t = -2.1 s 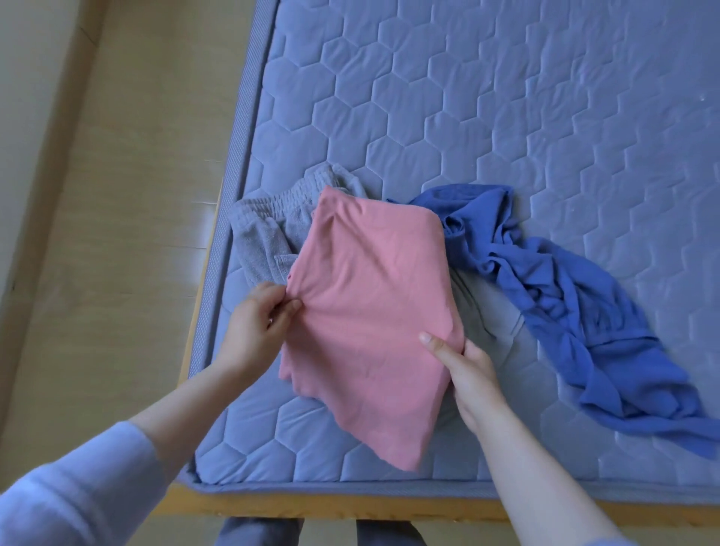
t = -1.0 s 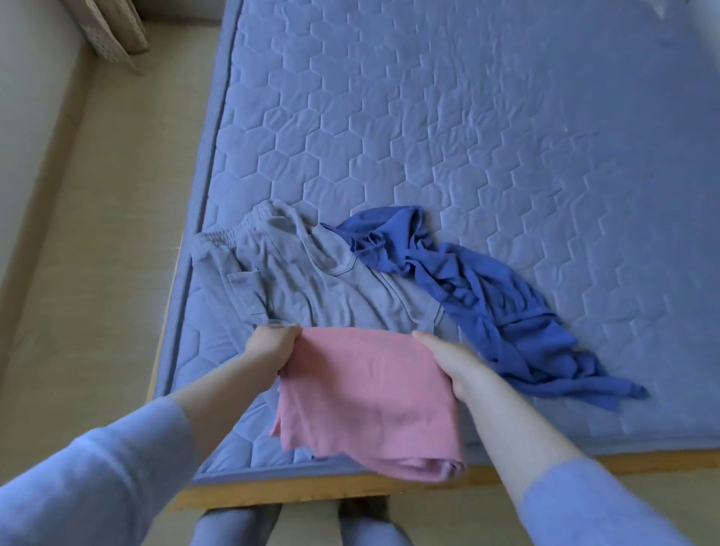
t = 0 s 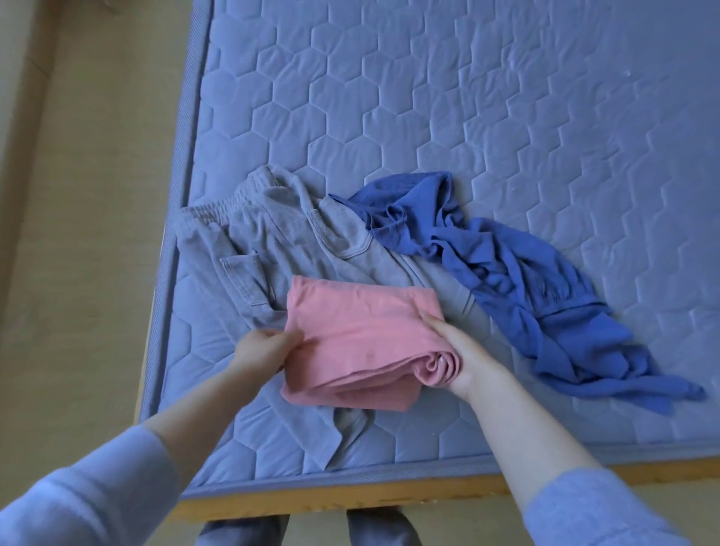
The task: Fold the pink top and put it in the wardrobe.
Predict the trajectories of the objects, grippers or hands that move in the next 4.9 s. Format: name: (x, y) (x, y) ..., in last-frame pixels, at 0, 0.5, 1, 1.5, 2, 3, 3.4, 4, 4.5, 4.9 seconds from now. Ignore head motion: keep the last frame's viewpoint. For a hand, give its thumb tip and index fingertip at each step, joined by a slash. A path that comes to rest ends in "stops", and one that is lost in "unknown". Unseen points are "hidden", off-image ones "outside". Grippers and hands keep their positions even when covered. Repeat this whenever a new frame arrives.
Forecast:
pink top: (362, 341) (362, 342) (359, 346) (361, 333) (398, 318) hidden hidden hidden hidden hidden
left hand: (303, 334)/(294, 346) (299, 347)/(292, 357) (318, 336)/(293, 341) (313, 315)/(298, 336) (345, 281)/(331, 302) unknown
right hand: (413, 315)/(401, 324) (398, 363)/(395, 364) (390, 375)/(426, 364) (397, 341)/(409, 338) (456, 325)/(433, 339) unknown

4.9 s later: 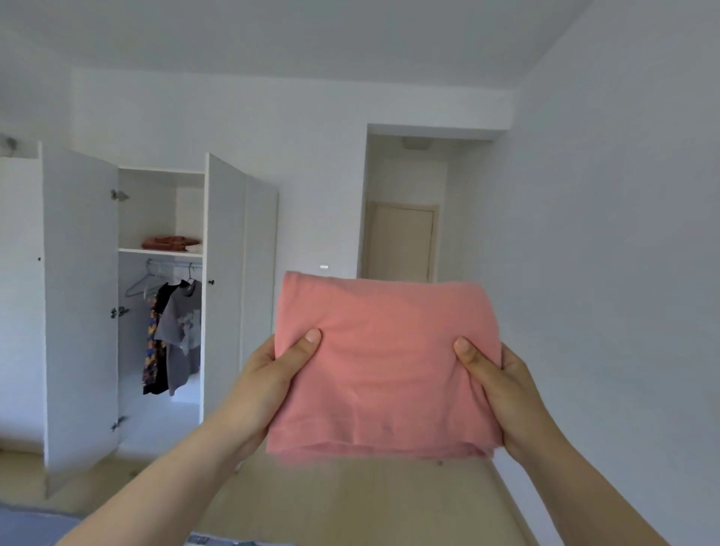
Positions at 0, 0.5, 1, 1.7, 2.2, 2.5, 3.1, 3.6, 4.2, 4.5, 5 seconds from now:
pink top: (386, 367) (424, 323) (401, 302) (382, 289) (350, 282) (327, 279) (272, 280) (216, 282) (147, 279) (124, 273) (117, 267)
left hand: (317, 334)/(323, 334) (388, 302)/(385, 304) (375, 287)/(374, 289) (365, 278)/(362, 282) (336, 274)/(331, 277) (314, 272)/(308, 278) (263, 275)/(253, 281) (208, 276)/(196, 283) (136, 271)/(125, 280) (114, 265)/(103, 272) (102, 258)/(96, 264)
right hand: (454, 341)/(454, 335) (465, 308)/(462, 306) (428, 291)/(428, 290) (400, 279)/(400, 280) (365, 272)/(364, 273) (342, 268)/(340, 267) (283, 269)/(277, 268) (226, 270)/(216, 268) (162, 263)/(153, 271) (144, 258)/(135, 269) (138, 255)/(136, 263)

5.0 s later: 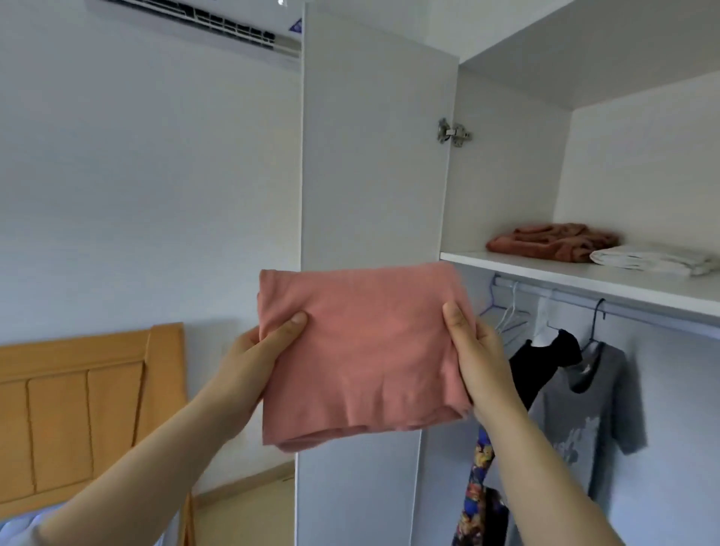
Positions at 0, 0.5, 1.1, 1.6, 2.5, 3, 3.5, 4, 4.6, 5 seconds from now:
pink top: (363, 352) (494, 310) (588, 279) (587, 274) (600, 253) (635, 215) (678, 209) (679, 226) (673, 241) (678, 246)
left hand: (306, 319)/(307, 327) (444, 281)/(448, 289) (538, 252)/(539, 235) (590, 249)/(610, 242) (585, 214)/(598, 221) (601, 205)/(601, 200) (646, 198)/(633, 194) (654, 211)/(640, 210) (652, 223)/(638, 213) (657, 242)/(659, 230)
right hand: (447, 305)/(437, 333) (567, 268)/(559, 278) (641, 221)/(658, 248) (602, 213)/(618, 217) (629, 223)/(642, 234) (683, 182)/(676, 191) outside/(715, 195) outside/(715, 216) (701, 205)/outside (666, 234)/(676, 225)

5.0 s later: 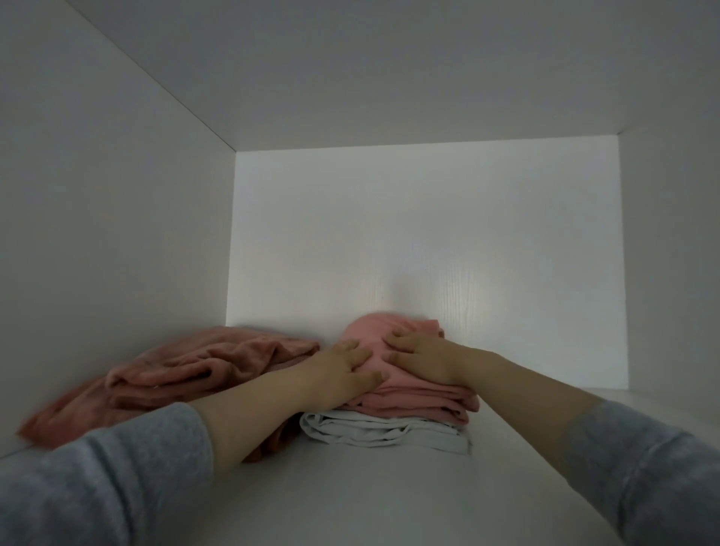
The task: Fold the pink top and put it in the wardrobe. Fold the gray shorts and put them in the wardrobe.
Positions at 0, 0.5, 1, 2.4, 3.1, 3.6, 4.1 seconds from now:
pink top: (401, 369) (394, 372) (364, 386) hidden hidden hidden hidden
left hand: (384, 372)/(372, 342) (377, 368)/(364, 375) (329, 335)/(334, 302) unknown
right hand: (384, 351)/(384, 331) (391, 346)/(387, 343) (439, 302)/(437, 294) unknown

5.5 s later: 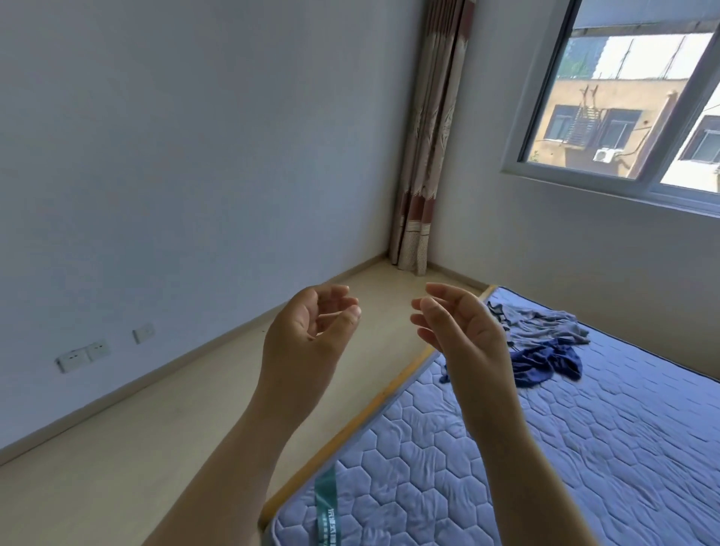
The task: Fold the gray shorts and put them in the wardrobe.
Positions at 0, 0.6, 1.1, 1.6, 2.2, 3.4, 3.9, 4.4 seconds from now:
left hand: (352, 308)/(352, 293) (263, 259)/(264, 252) (228, 231)/(231, 225) (229, 210)/(238, 210) (316, 201)/(320, 198) (423, 198)/(426, 196) (460, 203)/(463, 201) (493, 206)/(495, 205)
right hand: (427, 305)/(424, 292) (308, 258)/(311, 252) (263, 232)/(268, 228) (260, 217)/(267, 214) (339, 207)/(344, 206) (439, 208)/(442, 208) (475, 214)/(478, 214) (505, 217)/(507, 217)

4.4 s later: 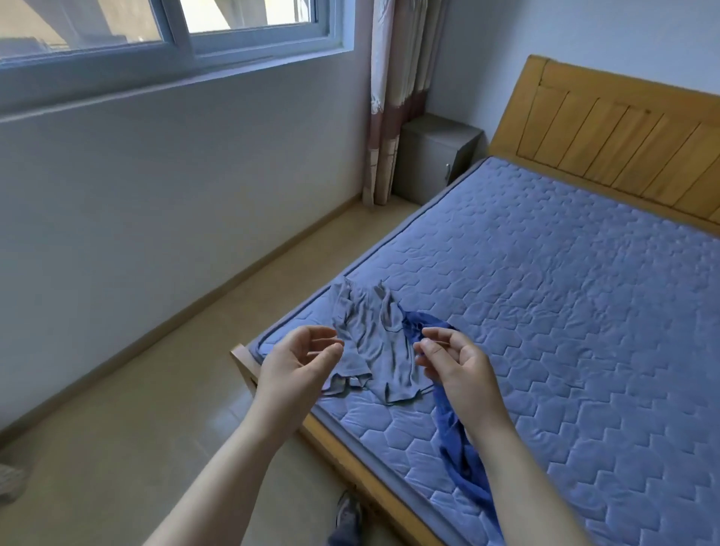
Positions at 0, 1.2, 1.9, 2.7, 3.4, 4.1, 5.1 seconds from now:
gray shorts: (374, 342) (374, 342) (374, 342) (361, 346) (359, 320) (372, 162) (352, 141)
left hand: (336, 347)/(338, 336) (309, 217)/(312, 217) (319, 262)/(317, 265) (347, 279)/(335, 285) (351, 245)/(347, 254) (377, 84)/(371, 86) (348, 34)/(343, 44)
right hand: (424, 341)/(421, 334) (356, 234)/(357, 230) (365, 275)/(366, 276) (373, 283)/(377, 277) (373, 264)/(375, 265) (411, 126)/(412, 131) (399, 123)/(423, 128)

